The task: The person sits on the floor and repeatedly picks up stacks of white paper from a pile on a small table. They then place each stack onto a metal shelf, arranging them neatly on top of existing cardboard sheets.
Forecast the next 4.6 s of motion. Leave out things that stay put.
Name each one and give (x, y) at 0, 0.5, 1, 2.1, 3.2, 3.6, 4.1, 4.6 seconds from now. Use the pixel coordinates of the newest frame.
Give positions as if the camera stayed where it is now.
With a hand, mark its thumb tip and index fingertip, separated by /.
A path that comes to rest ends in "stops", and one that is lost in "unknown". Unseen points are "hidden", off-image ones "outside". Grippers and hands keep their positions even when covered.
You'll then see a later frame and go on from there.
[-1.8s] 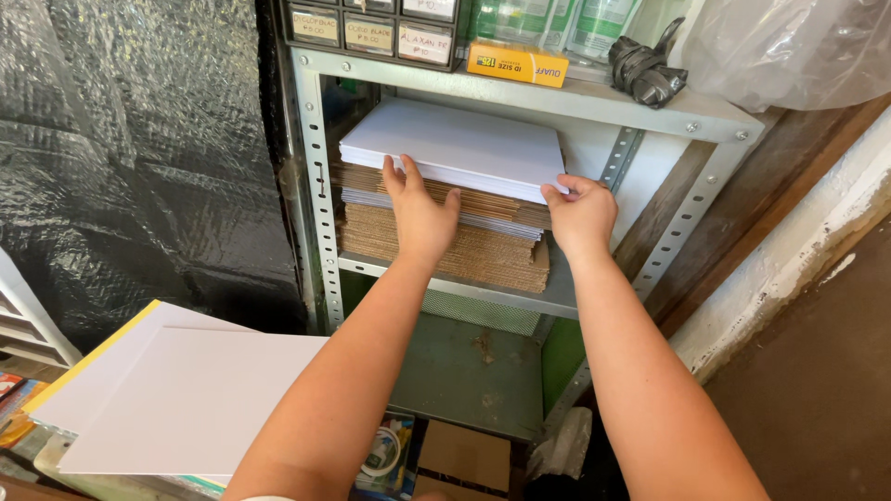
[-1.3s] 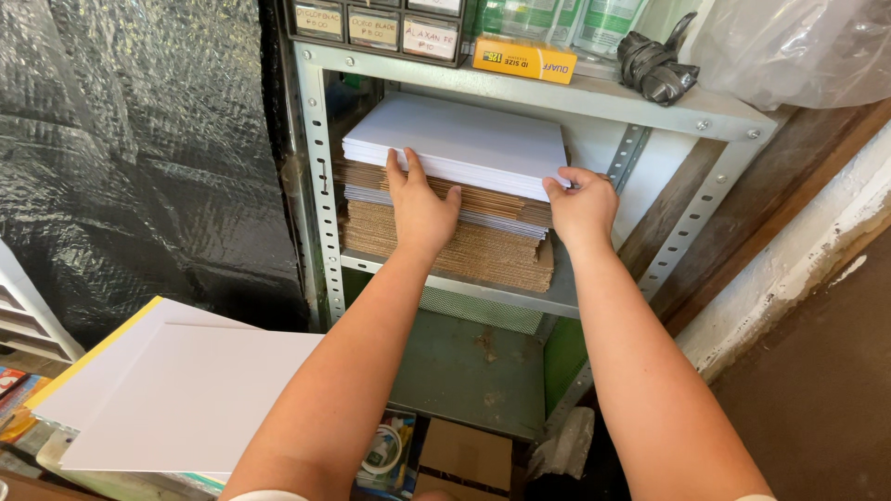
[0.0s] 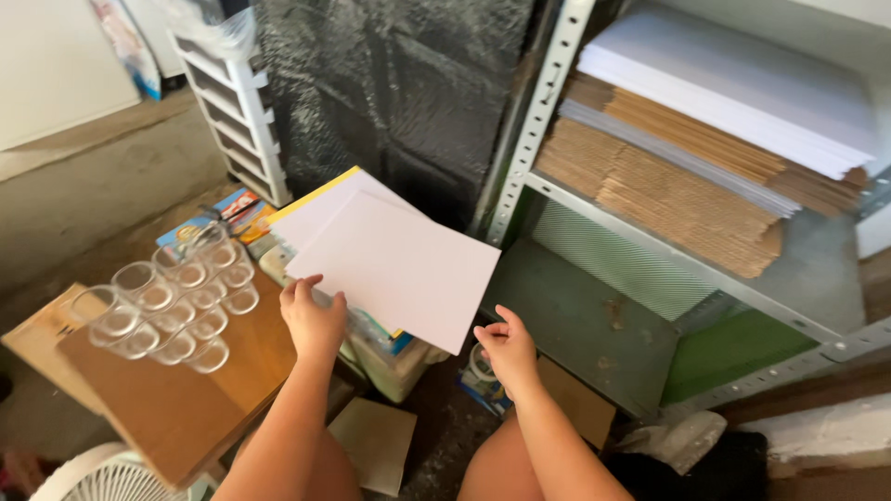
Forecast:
thin stack of white paper: (394, 269) (392, 267) (386, 265) (393, 274) (446, 305) (607, 263) (765, 134) (729, 85)
left hand: (344, 297)/(323, 282) (319, 287)/(281, 274) (313, 289)/(278, 276) (310, 306)/(282, 295) (377, 358)/(349, 342) (496, 317)/(456, 290) (664, 145)/(608, 122) (657, 83)/(614, 78)
right hand: (477, 329)/(499, 309) (454, 342)/(475, 318) (454, 338)/(470, 319) (463, 359)/(485, 325) (559, 415)/(571, 375) (777, 461)/(796, 391) outside (889, 185)/outside

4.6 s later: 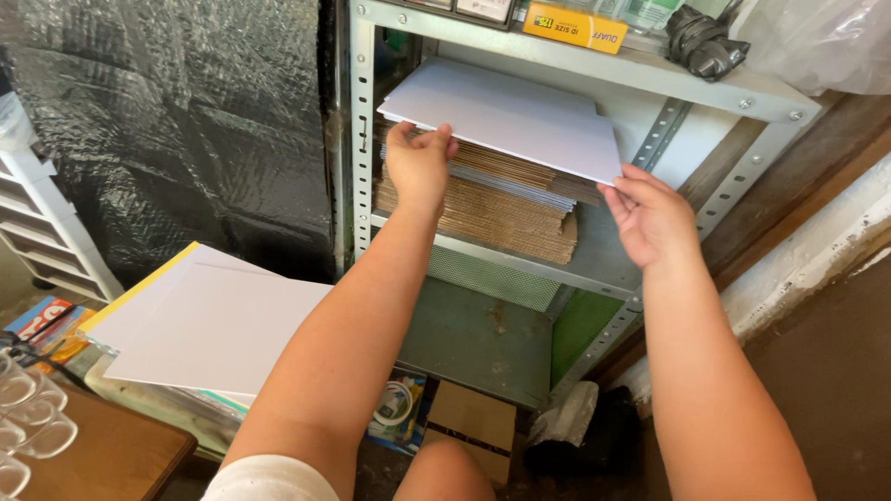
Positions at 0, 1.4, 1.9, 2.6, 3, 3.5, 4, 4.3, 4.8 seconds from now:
thin stack of white paper: (504, 120) (497, 105) (495, 103) (502, 116) stops
thin stack of white paper: (216, 327) (216, 327) (216, 327) (216, 327) (216, 327) (214, 349) (232, 366) (261, 367) (267, 363)
left hand: (442, 126)/(411, 125) (490, 173)/(461, 123) (491, 176)/(461, 121) (367, 342)/(355, 323) (208, 410)/(181, 401) (192, 412)/(149, 406) (167, 418)/(147, 421) (186, 424)/(180, 425) (203, 422)/(201, 422)
right hand: (616, 181)/(624, 165) (586, 160)/(595, 148) (586, 158)/(594, 147) (534, 277)/(539, 268) (380, 367)/(385, 353) (308, 407)/(336, 374) (335, 424)/(357, 386) (372, 423)/(390, 388) (373, 428)/(390, 386)

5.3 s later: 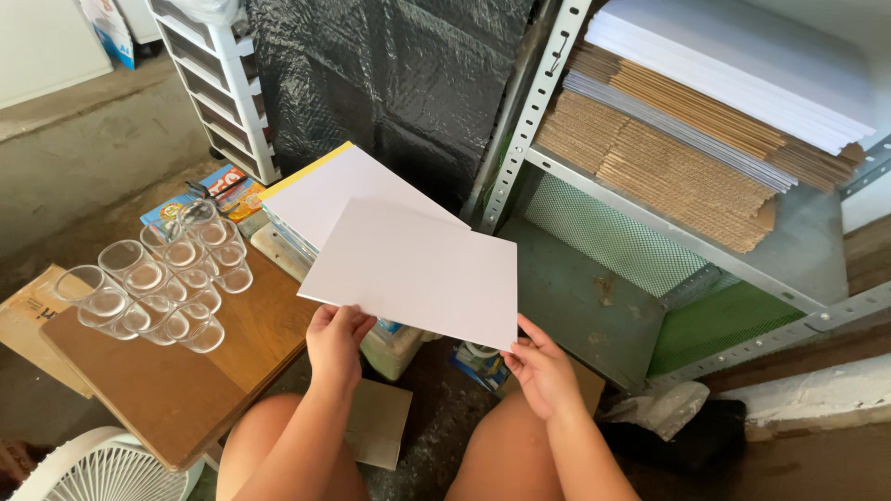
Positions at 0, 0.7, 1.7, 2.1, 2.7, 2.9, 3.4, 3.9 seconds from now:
thin stack of white paper: (414, 270) (660, 223) (775, 59) (762, 45) (761, 37) (759, 35) (758, 31) (752, 46)
left hand: (355, 309)/(346, 317) (531, 293)/(518, 295) (675, 64)/(665, 69) (675, 57)/(661, 59) (708, 120)/(708, 50) (706, 120)/(706, 49) (701, 120)/(702, 46) (659, 189)/(648, 150)
right hand: (514, 345)/(518, 315) (845, 419)/(851, 350) outside (865, 145)/outside (859, 129)/(881, 119) (860, 125)/(879, 115) (857, 124)/(874, 114) (841, 193)/(877, 181)

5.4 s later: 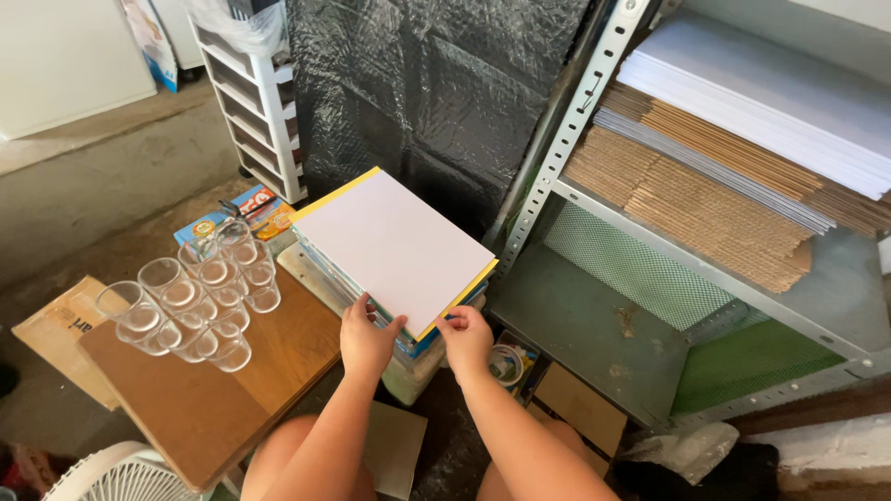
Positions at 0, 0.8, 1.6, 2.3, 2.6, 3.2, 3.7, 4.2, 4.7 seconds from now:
thin stack of white paper: (393, 250) (392, 245) (440, 293) (449, 297) (511, 302) (823, 211) (842, 113) (795, 84) (793, 83)
left hand: (404, 322)/(366, 299) (403, 319)/(374, 304) (394, 320)/(381, 322) (411, 329)/(395, 332) (461, 364)/(440, 347) (728, 271)/(672, 263) (781, 129)/(743, 130) (742, 95)/(711, 98) (738, 152)/(741, 101)
right hand: (434, 320)/(451, 312) (440, 298)/(446, 316) (511, 360)/(526, 345) (540, 389)/(549, 354) (644, 429)/(650, 378) outside outside outside outside

